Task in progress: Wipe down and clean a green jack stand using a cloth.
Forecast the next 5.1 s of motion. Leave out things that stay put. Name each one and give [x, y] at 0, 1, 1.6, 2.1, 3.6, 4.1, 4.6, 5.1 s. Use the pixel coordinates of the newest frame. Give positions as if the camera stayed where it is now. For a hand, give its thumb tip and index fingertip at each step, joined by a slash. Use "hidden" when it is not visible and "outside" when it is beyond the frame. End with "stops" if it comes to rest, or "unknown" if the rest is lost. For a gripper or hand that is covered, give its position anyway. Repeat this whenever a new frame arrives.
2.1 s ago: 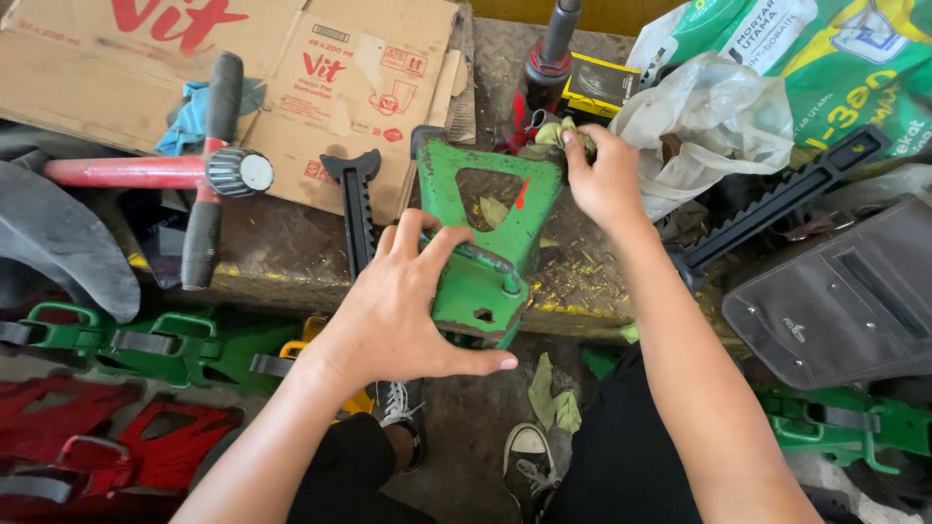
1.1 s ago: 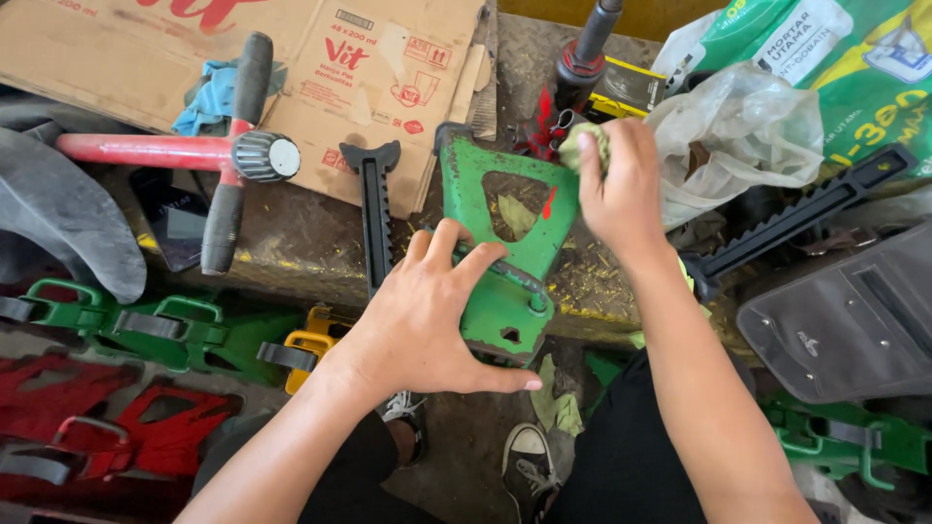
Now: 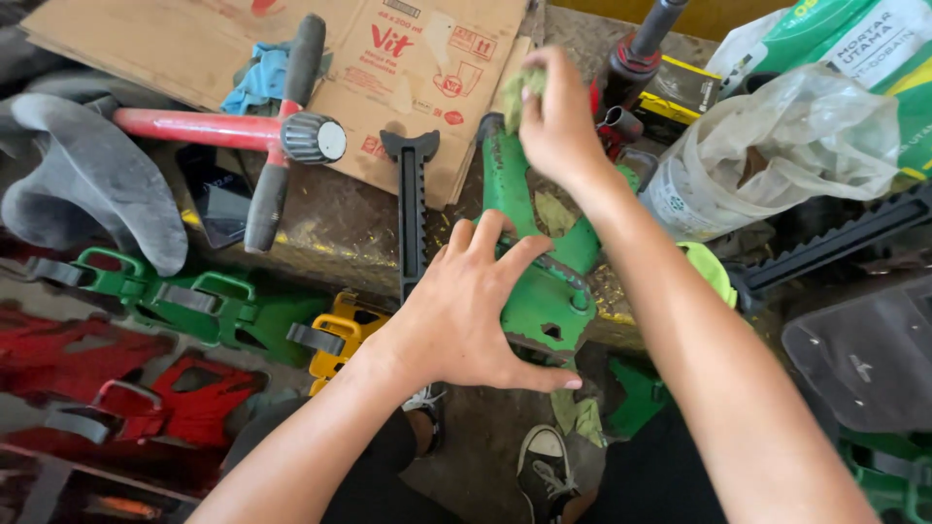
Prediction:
green jack stand: [542, 250] [543, 248] [547, 260] [547, 247] [559, 236] [569, 235] stops
dirty olive-green cloth: [521, 93] [495, 110] [488, 128] [498, 97] [576, 225] [583, 202] [670, 183] [634, 200]
left hand: [568, 384]/[541, 238] [569, 387]/[546, 236] [577, 379]/[550, 232] [582, 366]/[552, 218] [591, 365]/[531, 204] [584, 355]/[547, 219] stops
right hand: [529, 89]/[530, 63] [490, 92]/[486, 95] [487, 135]/[467, 102] [486, 97]/[505, 103] [600, 269]/[570, 238] [622, 250]/[613, 218] [696, 209]/[693, 177] [653, 217]/[649, 185]

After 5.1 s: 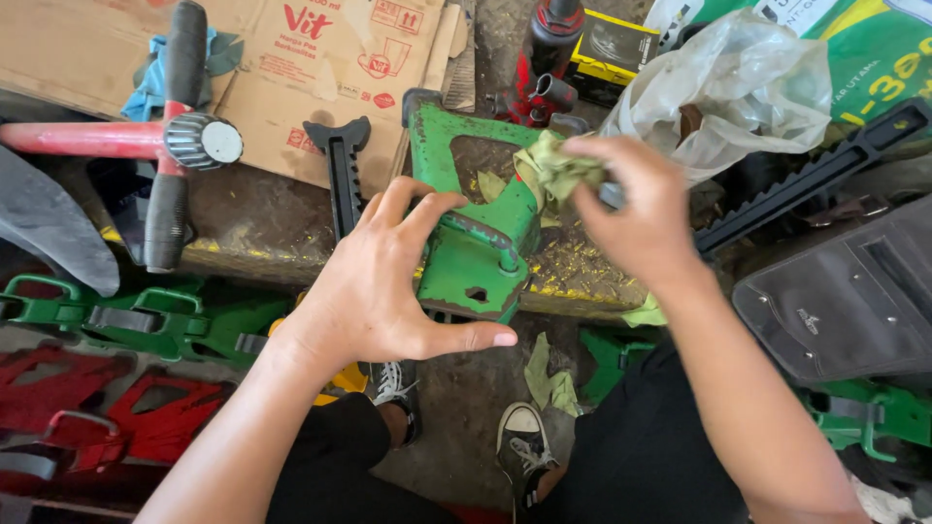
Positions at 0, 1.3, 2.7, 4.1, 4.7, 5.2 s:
green jack stand: [478, 213] [474, 200] [476, 194] [484, 192] [478, 182] [479, 185]
dirty olive-green cloth: [558, 166] [546, 193] [543, 279] [559, 313] [558, 281] [535, 271]
left hand: [506, 343]/[457, 199] [506, 300]/[452, 178] [512, 299]/[455, 170] [512, 298]/[457, 172] [518, 264]/[450, 160] [513, 267]/[449, 163]
right hand: [580, 182]/[570, 148] [547, 215]/[550, 193] [533, 295]/[520, 255] [544, 282]/[505, 299] [575, 269]/[538, 252] [536, 283]/[536, 279]

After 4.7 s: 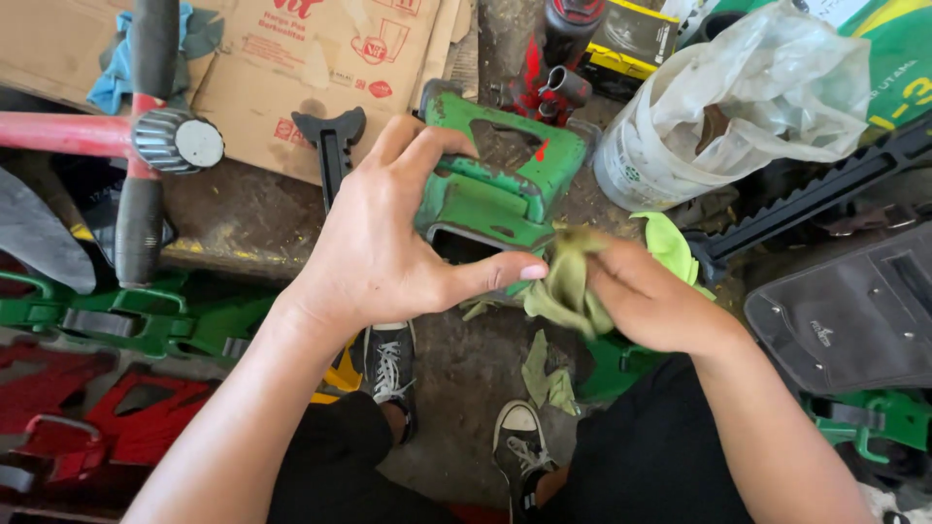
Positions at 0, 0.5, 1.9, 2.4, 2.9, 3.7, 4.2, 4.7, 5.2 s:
dirty olive-green cloth: [568, 285] [543, 273] [539, 286] [523, 320] [531, 304] [614, 202] [571, 230] [562, 251] [588, 246]
left hand: [534, 274]/[461, 157] [529, 277]/[460, 159] [513, 262]/[459, 134] [503, 256]/[460, 130] [488, 276]/[468, 132] [488, 304]/[463, 153] [489, 299]/[462, 153] [496, 300]/[466, 145] [498, 280]/[460, 138]
right hand: [587, 273]/[547, 254] [544, 286]/[543, 283] [561, 288]/[526, 249] [516, 298]/[519, 313] [520, 314]/[554, 323] [601, 222]/[606, 213] [573, 245]/[560, 210] [552, 266]/[547, 221] [573, 254]/[573, 238]

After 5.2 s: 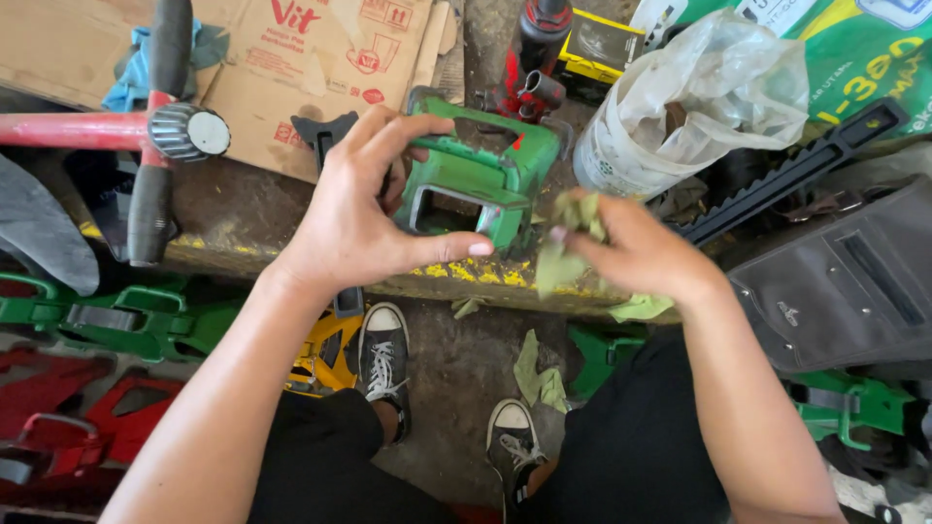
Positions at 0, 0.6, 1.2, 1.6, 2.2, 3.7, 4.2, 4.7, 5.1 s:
green jack stand: [472, 172] [469, 174] [463, 179] [464, 182] [461, 200] [461, 212] [465, 213] [468, 214] [460, 182]
dirty olive-green cloth: [568, 233] [522, 140] [527, 143] [524, 141] [508, 154] [523, 146] [524, 175] [540, 155] [498, 231]
left hand: [483, 253]/[446, 127] [479, 257]/[447, 122] [483, 266]/[442, 139] [489, 277]/[443, 143] [501, 324]/[442, 167] [491, 346]/[448, 200] [491, 342]/[454, 198] [490, 326]/[457, 193] [474, 232]/[462, 154]
right hand: [554, 239]/[555, 226] [523, 180]/[510, 149] [530, 171]/[517, 145] [525, 173]/[514, 145] [522, 191]/[502, 157] [541, 162]/[544, 156] [524, 173]/[508, 157] [546, 164]/[530, 131] [496, 238]/[527, 219]

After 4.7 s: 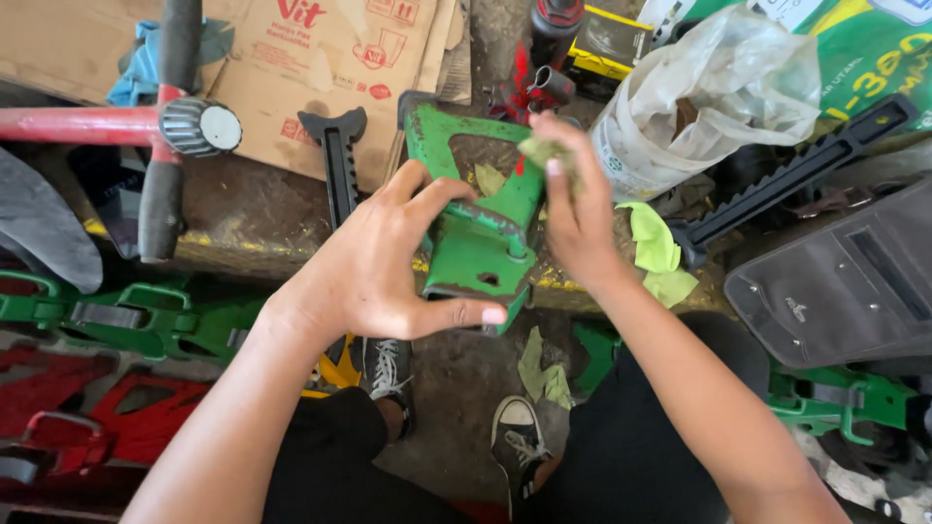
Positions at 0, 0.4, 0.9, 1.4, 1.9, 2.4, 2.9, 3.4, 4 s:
green jack stand: [475, 213] [467, 180] [466, 176] [457, 157] [453, 184] [461, 173] [472, 182] [480, 147] [461, 168]
dirty olive-green cloth: [546, 153] [507, 232] [513, 200] [487, 259] [480, 276] [445, 225] [481, 195] [463, 184] [416, 137]
left hand: [497, 327]/[463, 191] [482, 232]/[468, 151] [482, 209]/[459, 151] [452, 192]/[442, 149] [437, 218]/[436, 163] [444, 227]/[458, 206] [526, 289]/[459, 115] [446, 158]/[442, 154] [473, 237]/[407, 153]
right hand: [552, 162]/[536, 129] [505, 239]/[536, 220] [512, 201]/[491, 191] [462, 274]/[462, 254] [461, 295]/[473, 263] [454, 244]/[446, 232] [546, 184]/[490, 164] [605, 149]/[521, 103] [515, 116]/[465, 118]

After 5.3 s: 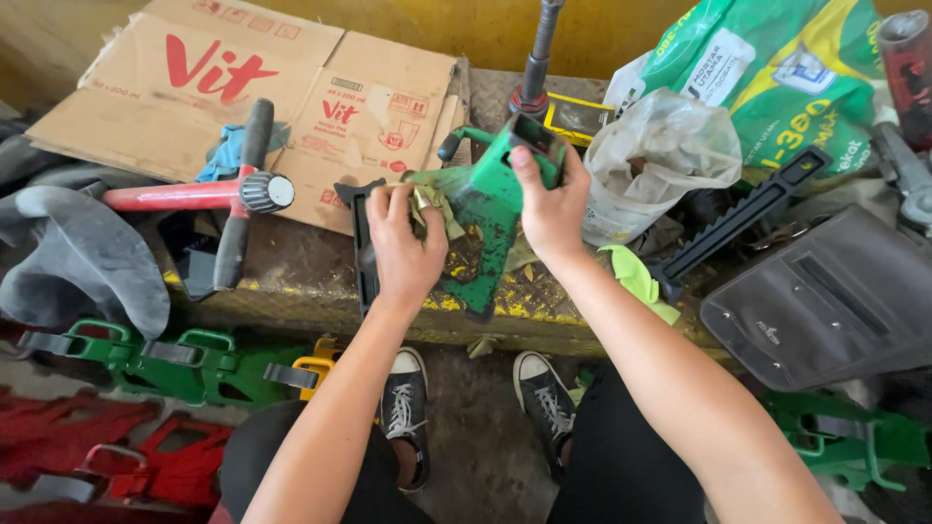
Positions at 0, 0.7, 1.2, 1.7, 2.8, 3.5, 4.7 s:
green jack stand: [484, 204] [499, 184] [526, 175] [521, 179] [512, 236] [483, 261] [498, 245]
dirty olive-green cloth: [434, 208] [410, 177] [492, 144] [481, 144] [483, 191] [471, 191] [498, 182]
left hand: [425, 204]/[415, 184] [406, 186]/[393, 191] [489, 165]/[485, 140] [498, 183]/[494, 141] [515, 243]/[499, 202] [477, 245]/[465, 212] [468, 232]/[480, 184]
right hand: [512, 157]/[520, 145] [601, 119]/[581, 117] [623, 129]/[606, 124] [616, 126]/[600, 120] [538, 264]/[563, 235] [523, 304]/[551, 260] [541, 307]/[559, 259]

